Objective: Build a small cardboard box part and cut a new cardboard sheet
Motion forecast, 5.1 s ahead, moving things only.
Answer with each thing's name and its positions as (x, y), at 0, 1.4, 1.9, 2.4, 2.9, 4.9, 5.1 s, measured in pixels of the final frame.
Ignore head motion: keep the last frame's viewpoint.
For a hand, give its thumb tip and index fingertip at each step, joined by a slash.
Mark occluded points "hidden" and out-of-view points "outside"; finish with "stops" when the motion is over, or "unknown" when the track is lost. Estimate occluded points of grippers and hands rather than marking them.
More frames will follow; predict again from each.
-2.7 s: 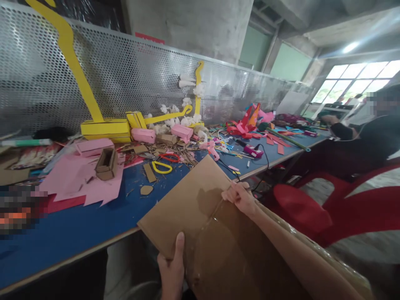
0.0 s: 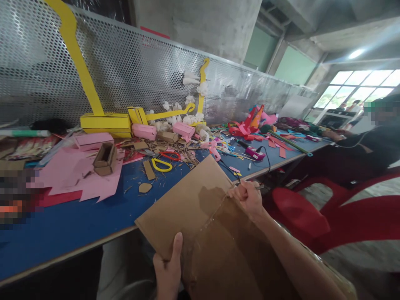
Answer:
large taped cardboard sheet: (250, 258) (248, 255) (248, 257) (246, 257) (242, 256) hidden hidden
slim metal craft knife: (241, 190) (240, 188) (239, 187) (238, 189) (258, 188) hidden hidden
right hand: (241, 179)/(249, 198) (249, 171)/(254, 189) (245, 171)/(249, 188) (246, 173)/(250, 190) (273, 166)/(275, 183) unknown

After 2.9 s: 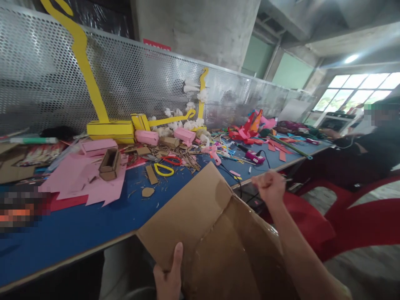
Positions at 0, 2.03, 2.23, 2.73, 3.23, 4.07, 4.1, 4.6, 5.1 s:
rectangular brown cardboard piece: (184, 214) hidden hidden (67, 166) (131, 166) (111, 165) (111, 164) (124, 147) (110, 150)
large taped cardboard sheet: (244, 261) hidden hidden (232, 222) hidden hidden hidden hidden hidden
slim metal craft knife: (258, 192) hidden hidden (189, 152) (161, 149) (153, 149) (151, 150) (160, 147) (179, 148)

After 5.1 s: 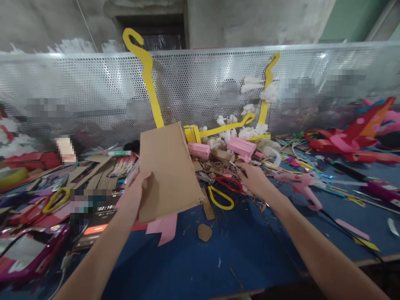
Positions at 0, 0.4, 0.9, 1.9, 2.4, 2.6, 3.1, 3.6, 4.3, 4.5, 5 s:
rectangular brown cardboard piece: (168, 172) (156, 168) (153, 167) (151, 167) (149, 167) (150, 169) (150, 169) (167, 171) (157, 169) (151, 167) (139, 156)
scissors with yellow and red handles: (217, 188) (217, 188) (217, 188) (217, 188) (217, 188) (217, 188) (217, 188) (217, 188) (224, 178) (221, 162) (212, 163)
pink hot glue gun: (302, 183) (302, 183) (302, 183) (302, 183) (302, 183) (303, 183) (293, 178) stops
left hand: (152, 173)/(150, 165) (144, 169)/(140, 163) (141, 169)/(138, 163) (138, 169)/(137, 164) (137, 168)/(134, 163) (139, 169)/(136, 164) (139, 169)/(135, 162) (156, 172)/(152, 163) (143, 169)/(140, 165) (142, 170)/(137, 167) (142, 168)/(134, 163)
right hand: (240, 170)/(234, 165) (224, 189)/(224, 183) (227, 187)/(223, 177) (229, 154)/(226, 153) (314, 200)/(319, 200) (308, 194)/(311, 196) (298, 188)/(302, 190) (241, 196)/(237, 193) (231, 186)/(232, 180) (221, 173)/(223, 172) (214, 183)/(220, 168)

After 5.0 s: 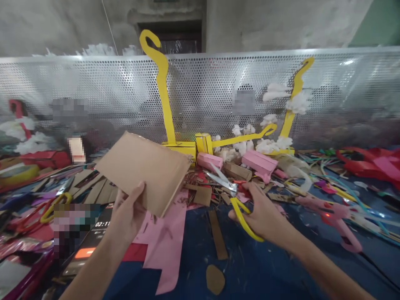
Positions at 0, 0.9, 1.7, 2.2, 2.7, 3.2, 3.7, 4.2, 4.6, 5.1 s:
rectangular brown cardboard piece: (145, 171) (164, 184) (167, 188) (167, 187) (168, 189) (172, 192) (176, 194) (169, 189) (163, 185) (161, 185)
scissors with yellow and red handles: (236, 200) (225, 216) (231, 215) (229, 212) (234, 212) (240, 212) (241, 214) (239, 212) (235, 206) (236, 206)
left hand: (147, 185)/(139, 178) (172, 204)/(167, 195) (185, 212)/(178, 208) (183, 212)/(177, 207) (187, 214)/(181, 208) (191, 218)/(185, 210) (189, 218)/(181, 212) (187, 214)/(182, 197) (187, 212)/(181, 194) (188, 213)/(181, 193)
right hand: (230, 212)/(237, 191) (217, 229)/(216, 212) (225, 228)/(222, 216) (224, 224)/(218, 215) unknown

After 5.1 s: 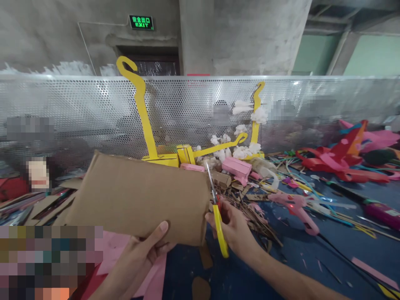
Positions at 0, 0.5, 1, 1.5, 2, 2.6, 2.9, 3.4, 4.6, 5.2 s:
rectangular brown cardboard piece: (141, 199) (139, 199) (142, 199) (133, 197) (139, 201) (139, 202) (139, 203) (139, 201) (142, 205) (142, 202)
scissors with yellow and red handles: (216, 210) (216, 213) (218, 217) (221, 214) (216, 214) (217, 211) (216, 212) (220, 213) (213, 226) (212, 227)
left hand: (170, 224)/(164, 206) (147, 210)/(141, 200) (149, 210)/(144, 199) (139, 205)/(134, 197) (145, 207)/(140, 199) (146, 206)/(141, 200) (145, 206)/(140, 200) (146, 207)/(140, 196) (138, 204)/(134, 197) (137, 202)/(132, 198)
right hand: (204, 216)/(211, 213) (204, 226)/(210, 212) (203, 224)/(212, 222) (209, 226)/(212, 218) (212, 221)/(215, 208) (214, 215)/(220, 209) (212, 216)/(223, 217) (210, 222)/(212, 208) (207, 238)/(212, 236) (203, 243)/(210, 242)

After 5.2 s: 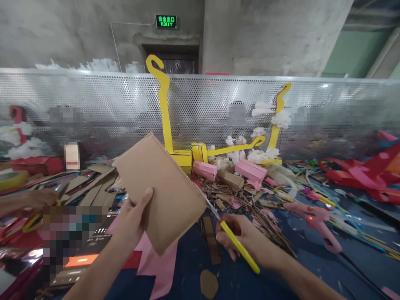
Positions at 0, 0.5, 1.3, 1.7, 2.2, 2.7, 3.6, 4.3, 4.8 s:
rectangular brown cardboard piece: (159, 192) (161, 183) (165, 183) (167, 183) (170, 185) (166, 183) (167, 185) (165, 184) (164, 183)
left hand: (155, 190)/(151, 186) (169, 201)/(161, 190) (166, 200)/(162, 187) (169, 202)/(162, 187) (169, 203)/(164, 190) (167, 198)/(160, 188) stops
right hand: (215, 238)/(221, 239) (225, 233)/(221, 232) (215, 235)/(218, 236) (217, 238)/(215, 228) (216, 239)/(219, 236) (226, 234)/(215, 228) (217, 237)/(218, 241) (219, 232)/(219, 241) (215, 238)/(217, 237)

